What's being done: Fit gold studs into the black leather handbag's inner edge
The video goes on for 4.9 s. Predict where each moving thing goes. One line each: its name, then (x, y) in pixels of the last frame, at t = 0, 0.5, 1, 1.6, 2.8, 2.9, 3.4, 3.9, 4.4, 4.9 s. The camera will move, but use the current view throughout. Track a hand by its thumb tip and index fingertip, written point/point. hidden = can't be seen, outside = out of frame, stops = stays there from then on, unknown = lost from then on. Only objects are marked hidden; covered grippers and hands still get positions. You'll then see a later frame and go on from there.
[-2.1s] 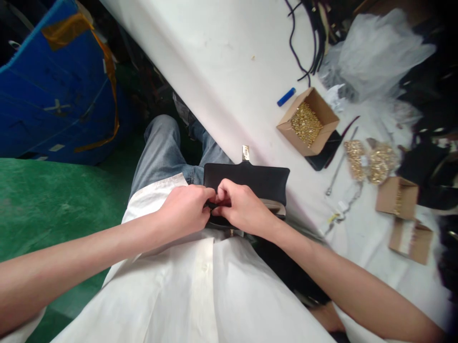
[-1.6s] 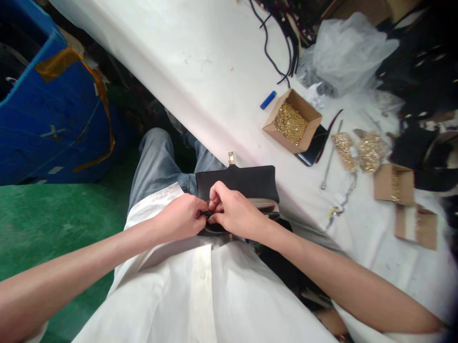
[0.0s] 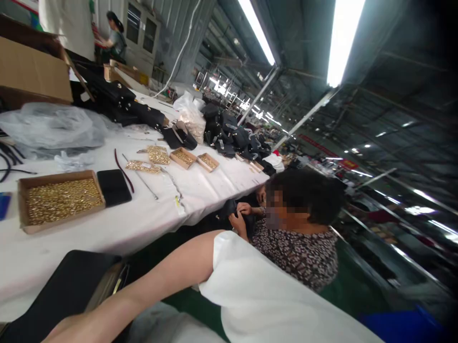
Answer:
black leather handbag: hidden (68, 328) (56, 340) (56, 337) (58, 339) (58, 340) (74, 329) outside (82, 324) (77, 328)

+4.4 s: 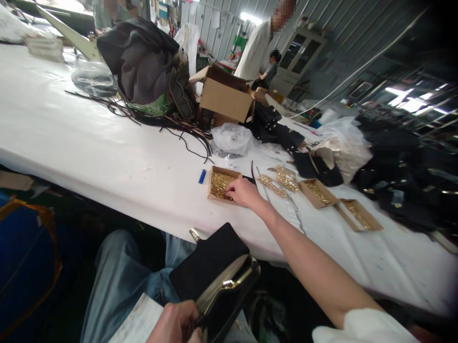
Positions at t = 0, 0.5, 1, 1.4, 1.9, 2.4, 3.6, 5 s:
black leather handbag: (216, 281) (216, 281) (215, 283) (214, 284) (209, 281) (212, 280) (213, 290) (213, 292)
small gold stud: hidden (231, 185) (227, 200) (225, 216) (195, 283) (194, 318) hidden hidden
left hand: (201, 338)/(193, 333) (199, 337)/(197, 339) (197, 333)/(194, 340) (197, 332)/(193, 339) (195, 332)/(194, 337) (193, 335)/(196, 335) (192, 338)/(193, 340) outside
right hand: (227, 195)/(228, 196) (231, 184)/(231, 185) (230, 198)/(230, 197) (226, 212)/(228, 210) (198, 280)/(198, 280) (203, 308)/(197, 319) (201, 325)/(201, 338) (199, 327)/(201, 337)

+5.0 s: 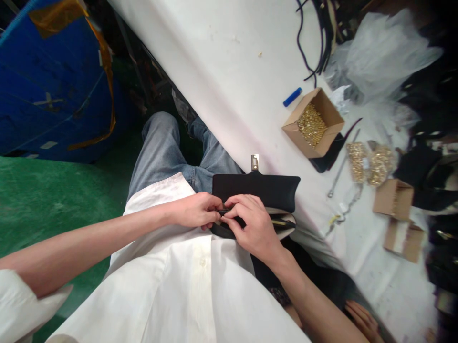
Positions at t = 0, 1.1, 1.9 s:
black leather handbag: (254, 203) (259, 200) (301, 202)
left hand: (221, 219)/(219, 221) (215, 220)/(232, 214) (259, 251)/(253, 188)
right hand: (228, 215)/(230, 220) (235, 217)/(233, 211) (410, 170)/(375, 159)

